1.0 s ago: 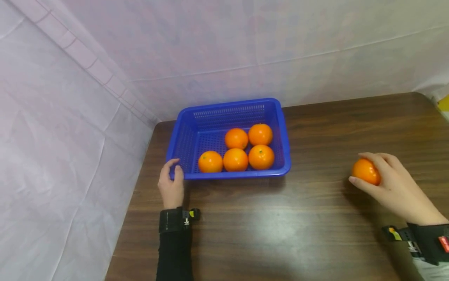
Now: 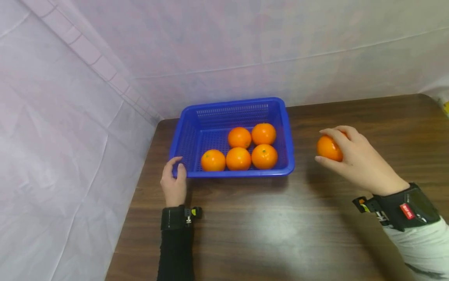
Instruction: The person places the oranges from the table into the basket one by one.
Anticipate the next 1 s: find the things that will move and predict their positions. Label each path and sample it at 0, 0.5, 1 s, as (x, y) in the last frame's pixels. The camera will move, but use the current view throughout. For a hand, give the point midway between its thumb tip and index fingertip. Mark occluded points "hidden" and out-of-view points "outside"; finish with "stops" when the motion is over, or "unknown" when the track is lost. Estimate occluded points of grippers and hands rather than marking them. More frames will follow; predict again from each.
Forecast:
orange: (331, 148) (312, 140) (288, 134)
right hand: (315, 147) (296, 142) (276, 135)

